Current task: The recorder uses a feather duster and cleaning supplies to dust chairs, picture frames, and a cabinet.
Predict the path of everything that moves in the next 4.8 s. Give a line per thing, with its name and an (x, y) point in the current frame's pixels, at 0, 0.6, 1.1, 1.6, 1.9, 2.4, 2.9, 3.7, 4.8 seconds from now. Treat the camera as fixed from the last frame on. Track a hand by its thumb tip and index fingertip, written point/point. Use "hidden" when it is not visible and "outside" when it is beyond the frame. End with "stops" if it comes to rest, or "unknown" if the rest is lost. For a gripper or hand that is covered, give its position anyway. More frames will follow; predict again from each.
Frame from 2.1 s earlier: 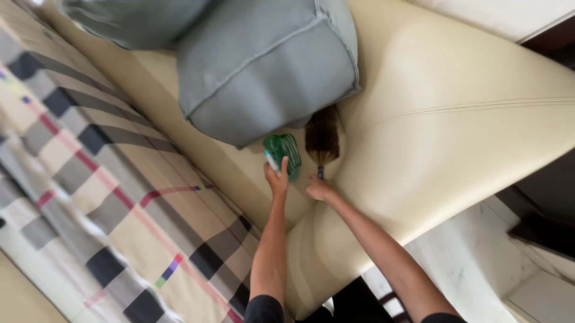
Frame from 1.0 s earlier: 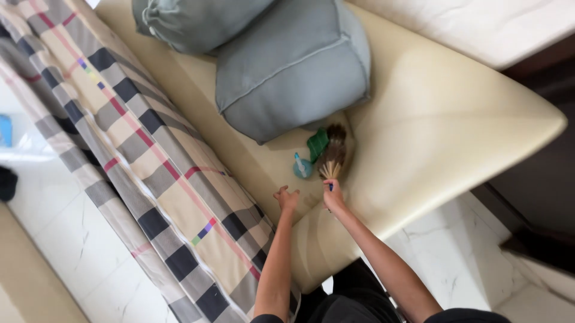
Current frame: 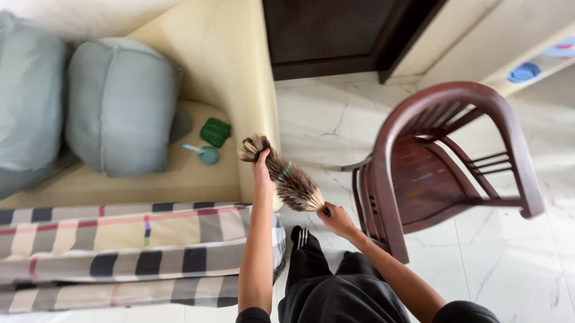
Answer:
brown feather duster: (289, 180) (423, 184) (483, 140) (496, 110) (478, 94) (411, 130) (462, 123) outside outside
red-brown wooden armchair: (436, 170) (422, 167) (413, 161) (398, 165) (398, 169) (391, 214) (410, 208) (460, 154) (479, 151)
left hand: (267, 150)/(265, 146) (385, 191)/(363, 186) (374, 188)/(362, 189) (366, 190)/(360, 199) (380, 222)/(373, 232) outside outside/(452, 322) (467, 183)/(451, 194) (475, 167)/(455, 170)
right hand: (317, 211)/(321, 211) (444, 227)/(447, 225) (493, 180)/(502, 176) (493, 143)/(484, 142) (487, 133)/(479, 135) (436, 151)/(431, 150) (485, 154)/(478, 153) outside outside

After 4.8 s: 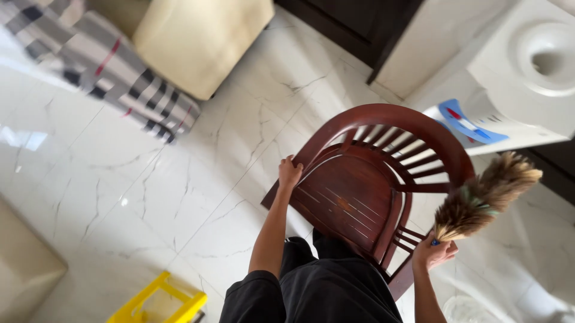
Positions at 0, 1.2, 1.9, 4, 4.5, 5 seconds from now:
brown feather duster: (479, 203) outside outside hidden hidden hidden
left hand: (303, 163)/(292, 155) outside outside unknown
right hand: (435, 232)/(442, 238) outside outside unknown

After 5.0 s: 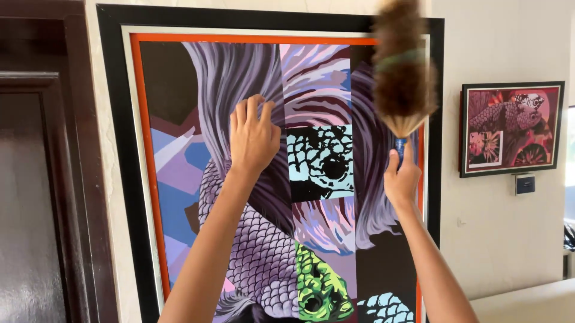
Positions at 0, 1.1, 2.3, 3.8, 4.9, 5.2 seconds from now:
brown feather duster: (402, 74) (430, 72) (346, 60) (272, 53) (128, 62) (140, 70)
left hand: (271, 124)/(271, 104) (268, 124)/(267, 107) (250, 127)/(249, 109) (186, 136)/(184, 119) (128, 159)/(128, 139) (124, 164)/(123, 143)
right hand: (393, 150)/(407, 134) (406, 144)/(414, 132) (354, 144)/(356, 129) (295, 137)/(303, 118) (199, 120)/(198, 95) (203, 132)/(200, 108)

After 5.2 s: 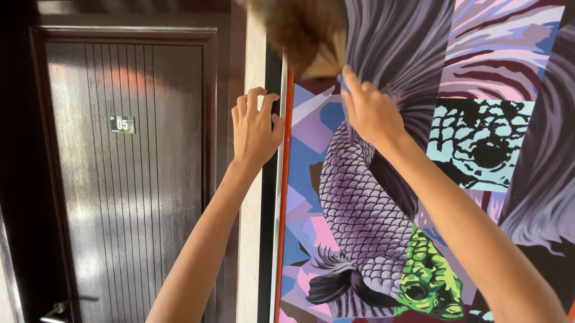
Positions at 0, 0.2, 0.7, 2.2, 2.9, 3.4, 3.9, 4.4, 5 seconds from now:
brown feather duster: (301, 27) (271, 97) (340, 54) (385, 47) (439, 64) (504, 71) outside outside outside
left hand: (273, 117)/(275, 98) (265, 114)/(268, 95) (272, 115)/(279, 93) (333, 125)/(339, 102) (367, 131)/(375, 108) (399, 135)/(408, 113) (420, 139)/(430, 119) (422, 140)/(432, 122) (416, 150)/(424, 133)
right hand: (344, 95)/(346, 69) (354, 145)/(338, 123) (391, 129)/(394, 107) (408, 121)/(417, 97) (476, 149)/(489, 125) (526, 164)/(544, 145) outside outside outside

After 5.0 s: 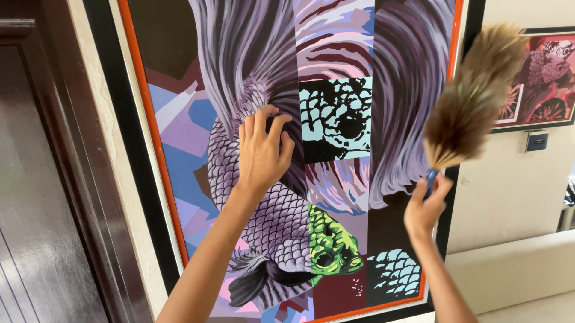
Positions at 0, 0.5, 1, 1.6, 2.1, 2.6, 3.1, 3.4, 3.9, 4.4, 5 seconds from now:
brown feather duster: (467, 106) (415, 126) (439, 113) (434, 96) (438, 91) (276, 112) (218, 115) (251, 67) (200, 166) (209, 227) (224, 252)
left hand: (285, 135)/(287, 118) (296, 168)/(300, 151) (291, 171)/(294, 154) (275, 169)/(276, 155) (273, 167)/(274, 157) (271, 170)/(272, 159) (213, 188)/(216, 178) (190, 197)/(192, 188) (154, 204)/(160, 198) (141, 214)/(150, 208) (163, 215)/(173, 210)
right hand: (422, 180)/(435, 175) (399, 205)/(405, 198) (414, 197)/(424, 182) (405, 183)/(418, 170) (405, 178)/(419, 163) (338, 182)/(342, 161) (295, 183)/(295, 160) (289, 153)/(291, 130) (281, 209)/(276, 188) (294, 237)/(282, 220) (311, 253)/(298, 238)

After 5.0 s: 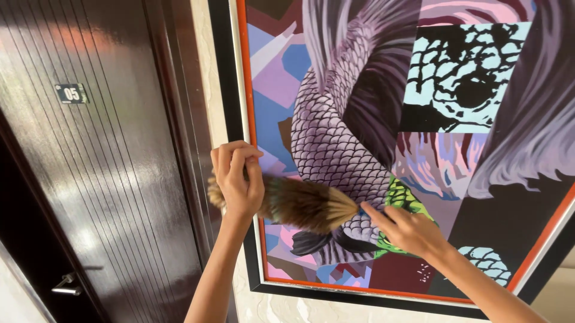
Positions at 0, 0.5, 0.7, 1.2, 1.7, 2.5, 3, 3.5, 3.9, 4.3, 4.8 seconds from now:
brown feather duster: (292, 202) (336, 171) (378, 142) (372, 201) (443, 171) (431, 205) (477, 192) (519, 208) (555, 211) (444, 216) (546, 236)
left hand: (248, 157)/(257, 154) (286, 173)/(296, 171) (307, 178)/(316, 178) (333, 182)/(342, 181) (348, 185)/(357, 185) (376, 190)/(385, 192) (377, 210)/(386, 212) (369, 229)/(377, 233) (351, 231)/(358, 235) (346, 232)/(351, 235) (337, 241)/(342, 244)
right hand: (377, 222)/(367, 205) (424, 215)/(419, 195) (456, 205)/(460, 184) (462, 239)/(463, 219) (497, 246)/(503, 229) (501, 265)/(506, 250) (499, 268)/(512, 254) (483, 283)/(499, 270) (493, 282)/(505, 275) (447, 285)/(457, 273) (455, 283)/(457, 277)

